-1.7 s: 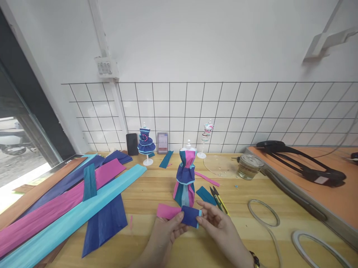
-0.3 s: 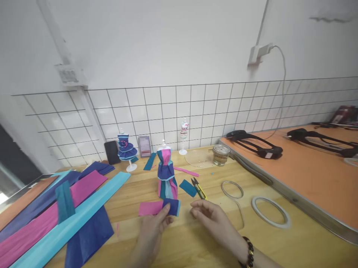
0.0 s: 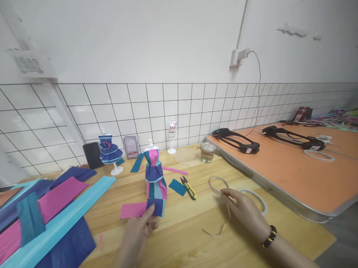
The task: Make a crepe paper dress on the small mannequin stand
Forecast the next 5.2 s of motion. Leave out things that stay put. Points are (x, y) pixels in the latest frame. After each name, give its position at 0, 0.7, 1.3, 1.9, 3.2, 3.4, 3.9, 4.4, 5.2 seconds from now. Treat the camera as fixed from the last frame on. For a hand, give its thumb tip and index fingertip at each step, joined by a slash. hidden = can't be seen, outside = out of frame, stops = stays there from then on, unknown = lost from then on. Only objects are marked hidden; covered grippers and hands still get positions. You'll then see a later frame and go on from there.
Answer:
pink and blue crepe paper strip: (144, 209) (144, 210) (137, 210) (142, 210) (145, 210) (145, 210) (145, 211) (144, 210) (150, 214)
yellow and black thread snips: (189, 188) (191, 179) (169, 205) (165, 212) (166, 213) (166, 212) (165, 210) (166, 212) (167, 214)
left hand: (157, 206)/(153, 207) (156, 207)/(156, 208) (154, 205)/(152, 206) (158, 209)/(151, 199) (159, 210)/(152, 202) (159, 210)/(153, 203) (158, 209)/(156, 208) (158, 208)/(151, 199) (166, 213)/(154, 198)
right hand: (222, 195)/(217, 194) (201, 187)/(193, 180) (171, 207)/(173, 217) (168, 211)/(172, 224) (168, 210)/(173, 225) (168, 210)/(174, 224) (169, 209)/(176, 223) (170, 210)/(178, 224) (169, 210)/(172, 227)

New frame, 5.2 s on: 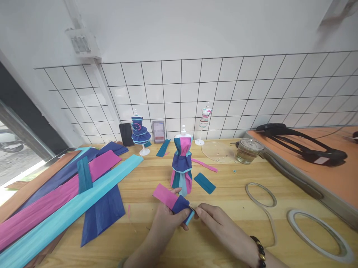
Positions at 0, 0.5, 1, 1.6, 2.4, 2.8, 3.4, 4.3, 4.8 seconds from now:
yellow and black thread snips: (193, 209) (192, 208) (193, 207) (193, 206) (194, 207) (194, 207) (194, 207) (240, 194) (240, 194)
left hand: (192, 208)/(179, 187) (193, 208)/(178, 186) (186, 201)/(184, 202) (184, 199)/(184, 201) (189, 205)/(190, 208) (189, 205)/(190, 208) (191, 205)/(191, 208) (191, 207)/(189, 209) (181, 195)/(185, 204)
right hand: (197, 207)/(198, 225) (196, 206)/(194, 224) (196, 205)/(199, 222) (197, 205)/(201, 222) (195, 206)/(195, 224) (195, 206)/(196, 223) (197, 204)/(197, 222) (210, 193)/(212, 196) (200, 206)/(200, 209)

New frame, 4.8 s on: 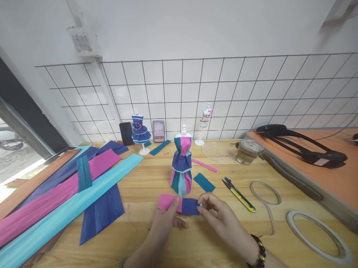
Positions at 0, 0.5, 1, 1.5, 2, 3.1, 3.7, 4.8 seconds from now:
pink and blue crepe paper strip: (180, 205) (181, 204) (186, 200) (186, 199) (189, 198) (189, 197) (190, 199) (192, 192)
left hand: (181, 195)/(184, 204) (179, 193)/(179, 202) (179, 196)/(176, 196) (175, 192)/(170, 187) (174, 191)/(176, 188) (181, 198)/(179, 195) (180, 197)/(179, 203) (177, 195)/(175, 184)
right hand: (199, 206)/(199, 208) (199, 208)/(194, 202) (205, 201)/(199, 192) (204, 200)/(200, 197) (208, 196)/(201, 196) (209, 195)/(206, 201) (206, 194)/(202, 198) (211, 191)/(207, 182)

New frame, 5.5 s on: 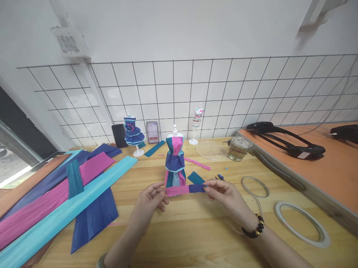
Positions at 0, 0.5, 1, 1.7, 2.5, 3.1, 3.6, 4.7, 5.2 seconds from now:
pink and blue crepe paper strip: (186, 190) (194, 209) (183, 230) (185, 217) (188, 201) (188, 200) (186, 198) (185, 205) (187, 207)
left hand: (167, 190)/(166, 184) (175, 195)/(177, 200) (191, 226)/(194, 224) (187, 218)/(185, 213) (175, 199)/(175, 198) (171, 199)/(173, 198) (170, 206)/(171, 196) (175, 200)/(168, 209) (176, 203)/(169, 208)
right hand: (204, 188)/(202, 186) (204, 204)/(202, 209) (200, 199)/(190, 198) (194, 205)/(194, 209) (202, 192)/(202, 194) (205, 196)/(203, 197) (203, 203)/(201, 196) (196, 200)/(205, 207) (195, 202)/(203, 202)

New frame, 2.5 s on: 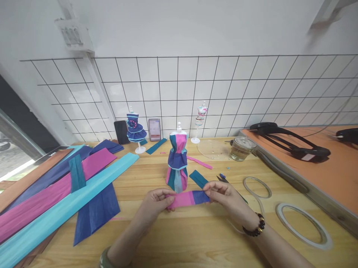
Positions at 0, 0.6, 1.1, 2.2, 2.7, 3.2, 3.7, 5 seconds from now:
pink and blue crepe paper strip: (190, 199) (190, 198) (188, 195) (187, 203) (189, 205) (187, 216) (187, 217) (191, 206)
left hand: (177, 196)/(177, 196) (173, 196)/(175, 195) (172, 203)/(173, 193) (177, 197)/(170, 206) (178, 201)/(170, 205) (186, 210)/(189, 213) (183, 213)/(186, 220) (180, 203)/(180, 208)
right hand: (205, 190)/(204, 192) (207, 195)/(205, 195) (206, 201)/(203, 194) (198, 198)/(208, 205) (197, 200)/(205, 200) (195, 212)/(197, 213) (194, 206)/(191, 203) (194, 201)/(197, 210)

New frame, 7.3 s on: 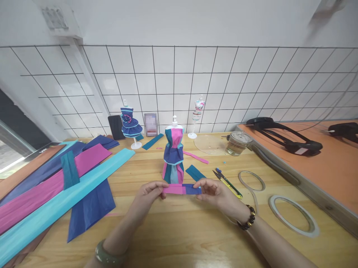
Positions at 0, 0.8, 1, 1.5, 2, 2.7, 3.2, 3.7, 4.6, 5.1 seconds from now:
pink and blue crepe paper strip: (182, 189) (183, 186) (183, 186) (182, 185) (182, 184) (182, 185) (177, 208) (177, 215) (179, 218) (179, 218)
left hand: (164, 187)/(168, 187) (169, 192)/(169, 190) (169, 191)/(169, 192) (169, 189)/(168, 192) (170, 189)/(168, 191) (169, 189)/(161, 184) (183, 211)/(185, 199) (184, 210)/(184, 213) (187, 211)/(185, 214) (188, 209)/(187, 210)
right hand: (196, 196)/(194, 189) (200, 188)/(199, 187) (200, 188)/(199, 187) (197, 185)/(198, 186) (197, 185)/(198, 184) (197, 184)/(203, 178) (190, 202)/(188, 191) (187, 204)/(187, 186) (187, 203)/(187, 187) (187, 202)/(186, 188)

